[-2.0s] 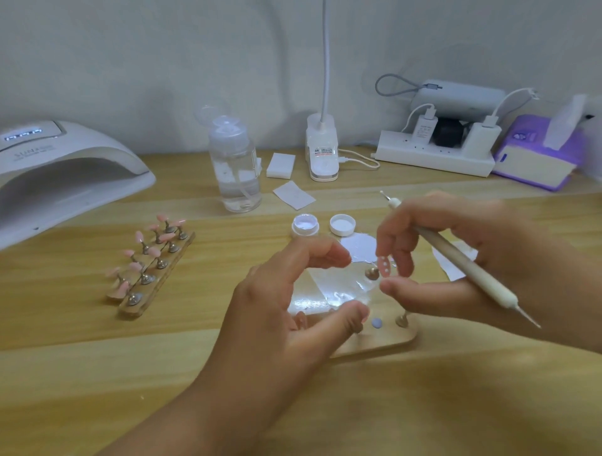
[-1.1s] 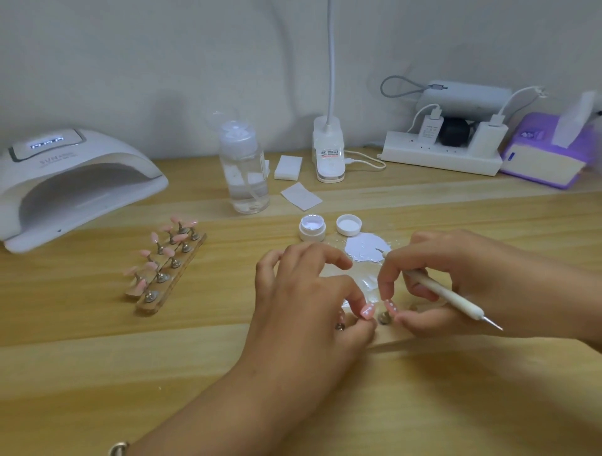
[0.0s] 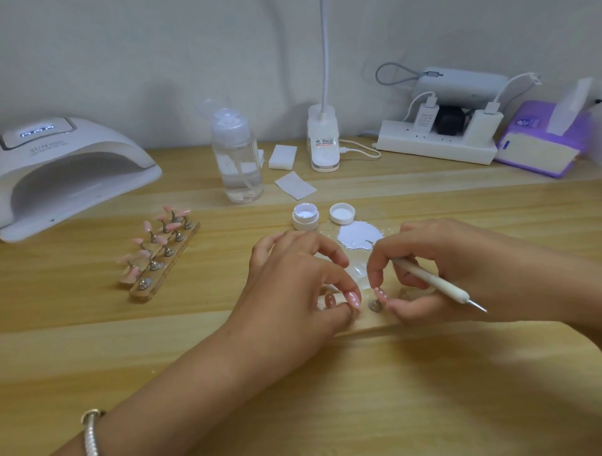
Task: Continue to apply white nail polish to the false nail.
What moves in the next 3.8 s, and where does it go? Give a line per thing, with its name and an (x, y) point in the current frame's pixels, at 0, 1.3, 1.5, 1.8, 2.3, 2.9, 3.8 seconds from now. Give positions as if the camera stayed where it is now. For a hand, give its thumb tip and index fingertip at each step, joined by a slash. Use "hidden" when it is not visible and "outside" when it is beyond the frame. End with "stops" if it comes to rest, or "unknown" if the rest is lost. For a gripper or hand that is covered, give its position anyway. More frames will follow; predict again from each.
white dotting tool: (428, 277) (518, 253) (494, 284) (494, 284) (494, 284) hidden hidden
small white wipe: hidden (490, 249) (490, 249) (490, 249) (523, 222) (428, 256) (436, 272)
pink dotted false nail on metal stand: (353, 300) (354, 244) (390, 263) (394, 272) (414, 268) (398, 262) (410, 291)
left hand: (363, 306)/(367, 305) (361, 271)/(358, 250) (400, 294)/(386, 274) (403, 309)/(383, 291) (417, 301)/(403, 274) (409, 292)/(415, 267) (419, 304)/(425, 289)
right hand: (390, 314)/(374, 289) (490, 252)/(480, 234) (487, 264)/(457, 248) (509, 225)/(497, 218) (504, 226)/(545, 239) (404, 269)/(410, 273) (431, 289)/(428, 249)

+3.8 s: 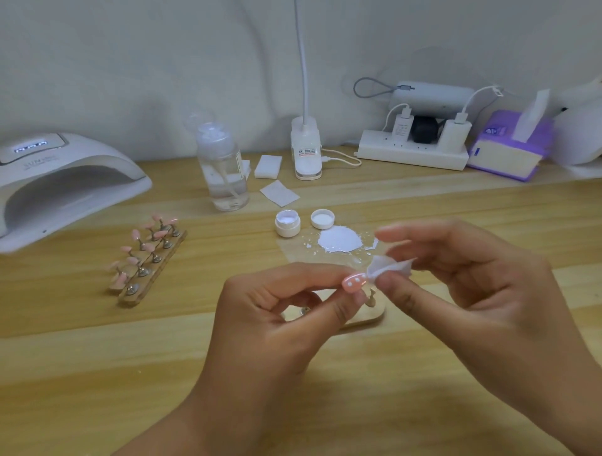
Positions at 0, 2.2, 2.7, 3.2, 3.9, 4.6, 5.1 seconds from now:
small white wipe: (388, 267) hidden (396, 285) (394, 287) (390, 303) (393, 286) (395, 285)
left hand: (371, 295)/(375, 282) (377, 301)/(378, 287) (380, 304)/(381, 289) (378, 301)/(378, 290) (375, 299)/(372, 288) (355, 284)/(363, 275) (381, 304)/(374, 281)

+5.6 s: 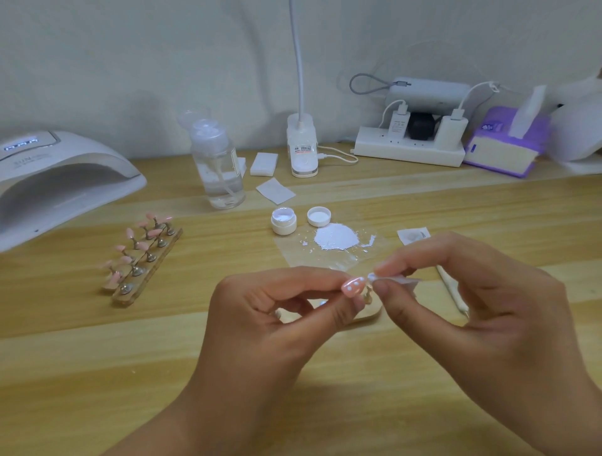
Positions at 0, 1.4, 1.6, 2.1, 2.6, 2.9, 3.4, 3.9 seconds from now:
small white wipe: (393, 280) (396, 266) (396, 268) (384, 279) (375, 293) (384, 285) (381, 290) (380, 295)
pink dotted false nail on metal stand: (354, 286) (330, 293) (322, 292) (320, 302) stops
pink dotted false nail on metal stand: hidden (301, 297) (301, 297) (303, 298) (338, 285) (340, 284) (350, 296) (349, 296)
left hand: (369, 302)/(371, 281) (344, 303)/(337, 295) (346, 304)/(336, 291) (319, 311)/(311, 305) (349, 290)/(344, 285) (354, 289)/(353, 292) (364, 299)/(363, 294) (362, 295)/(366, 293)
right hand: (369, 308)/(368, 269) (383, 273)/(386, 265) (384, 272)/(383, 267) (376, 285)/(378, 283) (364, 295)/(363, 289) (376, 285)/(370, 276) (372, 290)/(367, 282) (370, 294)/(366, 291)

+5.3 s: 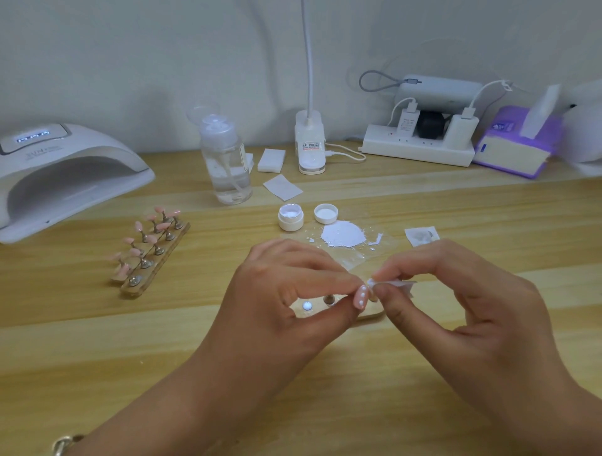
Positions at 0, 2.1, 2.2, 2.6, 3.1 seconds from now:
small white wipe: (391, 284) hidden hidden hidden (404, 267)
pink dotted false nail on metal stand: (361, 296) hidden hidden hidden (307, 246)

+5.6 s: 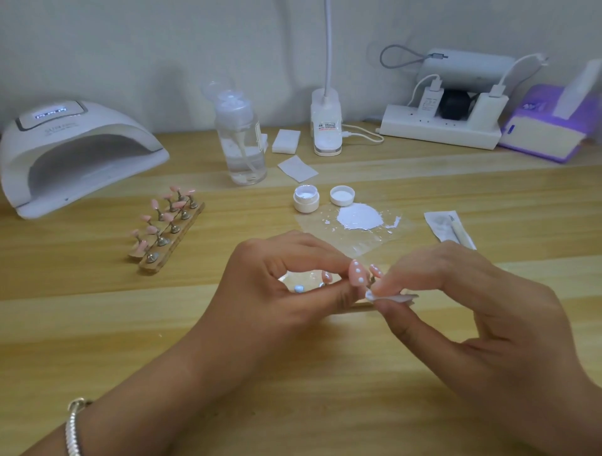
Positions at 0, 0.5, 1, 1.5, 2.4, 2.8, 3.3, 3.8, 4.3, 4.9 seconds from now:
small white wipe: hidden hidden (398, 280) (484, 212) (482, 222) (496, 227) (515, 234) (507, 279) (428, 284) (435, 282)
pink dotted false nail on metal stand: (326, 277) (326, 277) (326, 277) (326, 277) (326, 277) (326, 277) (326, 277) (326, 277) (326, 277) (347, 290)
large pink dotted false nail on metal stand: (357, 274) (363, 283) (372, 302) (295, 275) (293, 282) stops
oval wooden nail holder base: (315, 283) (315, 283) (315, 283) (315, 283) (315, 283) (315, 283) (315, 283) (338, 302) (338, 302) (329, 304)
left hand: (374, 288)/(372, 272) (371, 294)/(373, 279) (381, 304)/(376, 294) (305, 294)/(300, 278) (325, 320)/(321, 275) (323, 321)/(319, 275) (318, 319)/(314, 279) (313, 324)/(307, 278) (308, 319)/(307, 277) (307, 319)/(306, 279)

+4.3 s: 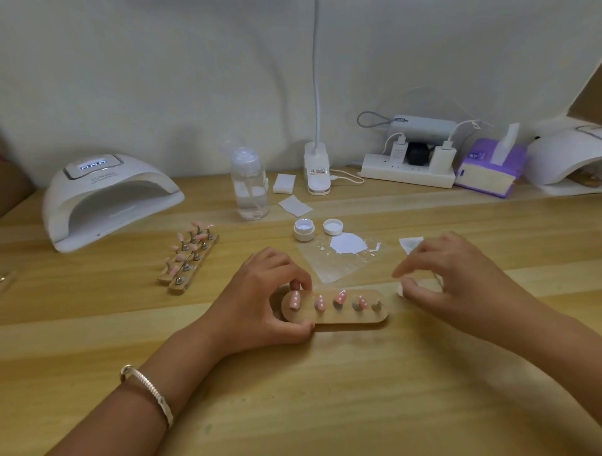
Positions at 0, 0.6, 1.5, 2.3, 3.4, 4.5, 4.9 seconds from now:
small white wipe: (402, 290) (406, 288) (414, 286) hidden hidden hidden hidden
oval wooden nail holder base: (335, 307) (329, 310) (310, 309) (337, 308) stops
right hand: (396, 283)/(388, 280) (338, 312)/(343, 304) (322, 316)/(324, 311) (355, 312)/(356, 309) (340, 307)/(340, 299) (359, 301)/(361, 298) (354, 303)/(356, 298)

